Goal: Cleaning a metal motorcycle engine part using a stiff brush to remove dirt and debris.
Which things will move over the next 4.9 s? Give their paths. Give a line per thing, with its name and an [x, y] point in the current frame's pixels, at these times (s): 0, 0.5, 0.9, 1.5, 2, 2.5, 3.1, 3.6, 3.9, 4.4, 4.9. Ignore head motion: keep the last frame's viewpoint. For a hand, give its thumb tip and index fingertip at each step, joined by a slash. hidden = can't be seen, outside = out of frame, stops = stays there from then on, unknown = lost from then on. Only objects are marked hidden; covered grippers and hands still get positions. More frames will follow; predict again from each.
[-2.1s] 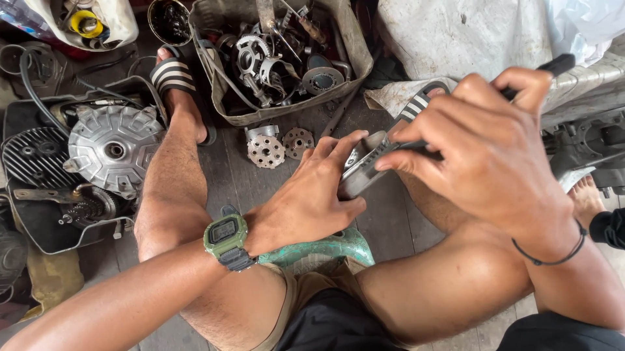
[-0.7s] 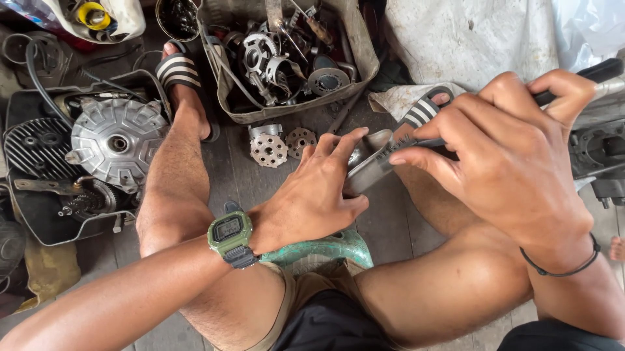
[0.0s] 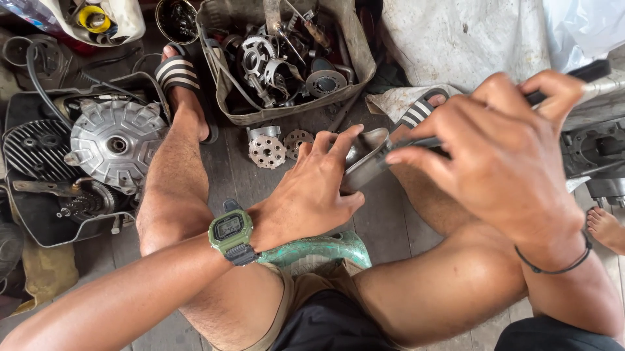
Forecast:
black stiff brush: [488, 119] [457, 121] [457, 116] [452, 120] [484, 105] [460, 114] [450, 119] [446, 112] [429, 119] [422, 117] [418, 119]
right hand: [382, 147]/[431, 131] [363, 158]/[404, 142] [363, 154]/[404, 144] [357, 158]/[402, 148] [377, 136]/[428, 129] [360, 152]/[404, 135] [363, 170]/[404, 146] [381, 153]/[415, 139] [389, 150]/[411, 142] [398, 128]/[415, 127] [402, 132]/[408, 133]

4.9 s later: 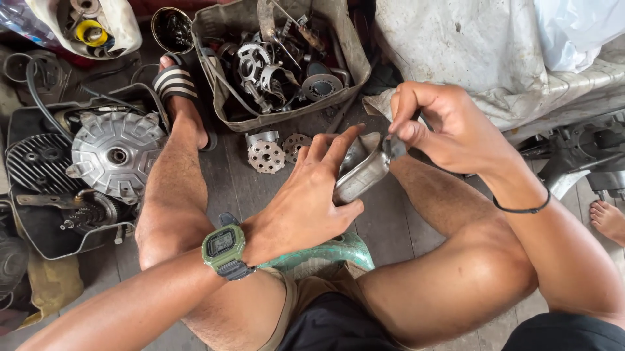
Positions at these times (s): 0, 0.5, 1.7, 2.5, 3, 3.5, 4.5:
black stiff brush: [410, 122] [408, 120] [448, 112] [460, 124] [451, 110] [433, 129] [438, 130]
right hand: [394, 135]/[401, 135] [393, 130]/[402, 128] [385, 164]/[423, 142] [372, 168]/[411, 152] [381, 158]/[416, 137] [379, 181]/[408, 156] [388, 185]/[420, 161]

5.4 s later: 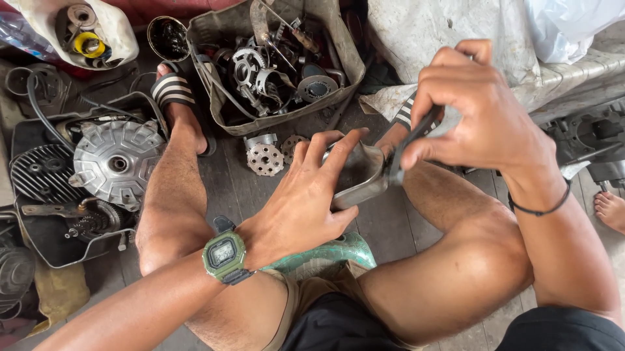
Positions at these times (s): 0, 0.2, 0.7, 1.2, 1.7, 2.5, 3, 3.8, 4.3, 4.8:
silver metal engine cover: [358, 175] [357, 173] [356, 173] [354, 173] [355, 172] [358, 173] [355, 169] [352, 161] stops
black stiff brush: [427, 122] [425, 134] [427, 115] [421, 133] [426, 108] [438, 120] [444, 131] [428, 133] [460, 107] [429, 132]
left hand: [344, 207]/[362, 131] [342, 209]/[361, 130] [342, 205]/[358, 129] [343, 210]/[361, 132] [346, 203]/[357, 129] [348, 208]/[360, 131] [348, 206]/[353, 131] [341, 201]/[343, 124] stops
right hand: [396, 173]/[425, 131] [391, 191]/[425, 145] [393, 167]/[426, 129] [386, 190]/[418, 145] [390, 154]/[423, 121] [386, 158]/[428, 133] [356, 164]/[407, 145] [343, 173]/[396, 161] [374, 139]/[428, 129] [349, 166]/[396, 156]

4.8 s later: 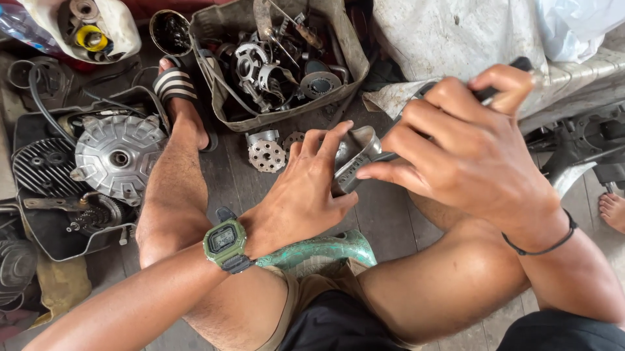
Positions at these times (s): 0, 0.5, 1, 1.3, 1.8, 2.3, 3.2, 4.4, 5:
black stiff brush: [435, 129] [459, 101] [431, 129] [425, 131] [454, 118] [449, 115] [445, 124] [431, 113] [437, 120]
left hand: [346, 198]/[347, 123] [345, 195]/[345, 120] [342, 199]/[344, 122] [343, 198]/[346, 121] [343, 195]/[346, 119] [341, 192]/[342, 115] [341, 188]/[338, 112] [341, 193]/[346, 116] [342, 193]/[345, 115]
right hand: [353, 162]/[401, 153] [375, 141]/[429, 125] [352, 168]/[399, 149] [355, 173]/[399, 152] [368, 145]/[411, 129] [369, 143]/[417, 127] [353, 146]/[400, 135] [381, 148]/[416, 127] [371, 158]/[413, 138]

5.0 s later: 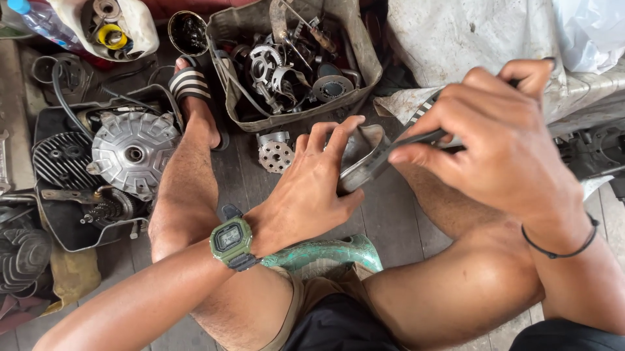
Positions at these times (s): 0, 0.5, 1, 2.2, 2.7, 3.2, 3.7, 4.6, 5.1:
silver metal engine cover: [363, 158] [357, 148] [351, 135] [357, 138] [360, 141] [363, 147] [365, 153] [366, 158] [355, 154]
black stiff brush: [451, 125] [465, 105] [430, 158] [430, 157] [434, 154] [457, 133] [476, 120] [475, 127] [446, 126]
left hand: [350, 195]/[357, 117] [358, 186]/[346, 113] [359, 177]/[334, 101] [365, 185]/[337, 104] [369, 192]/[347, 107] [367, 195]/[350, 111] [361, 201]/[355, 116] [355, 204]/[360, 121] [351, 203]/[347, 118]
right hand: [382, 161]/[425, 142] [423, 120]/[441, 104] [398, 162]/[403, 155] [397, 158]/[412, 151] [401, 159]/[417, 153] [397, 152]/[417, 148] [418, 140]/[438, 140] [409, 139]/[438, 141] [385, 159]/[418, 144]

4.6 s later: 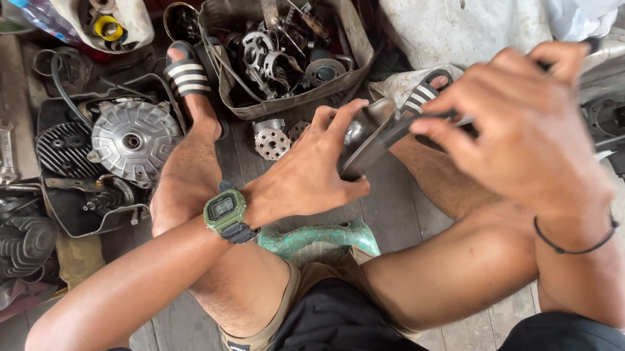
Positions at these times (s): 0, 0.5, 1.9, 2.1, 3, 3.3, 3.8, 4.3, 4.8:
silver metal engine cover: [367, 138] [357, 135] [339, 150] [339, 151] [329, 154] [329, 153] [329, 156] [333, 148] [335, 143]
black stiff brush: [478, 100] [448, 101] [436, 116] [425, 135] [428, 133] [438, 117] [429, 128] [419, 151] [425, 134]
left hand: [357, 185]/[361, 101] [353, 183]/[348, 98] [341, 199]/[333, 108] [337, 200]/[331, 111] [333, 202]/[324, 116] [334, 200]/[325, 114] [337, 205]/[330, 114] [339, 203]/[324, 104] [345, 199]/[323, 104]
right hand: [411, 116]/[440, 116] [386, 137]/[420, 120] [369, 137]/[392, 129] [362, 163]/[390, 146] [376, 153]/[406, 141] [378, 140]/[408, 129] [368, 146]/[402, 136] [367, 167]/[372, 150] [391, 139]/[401, 123]

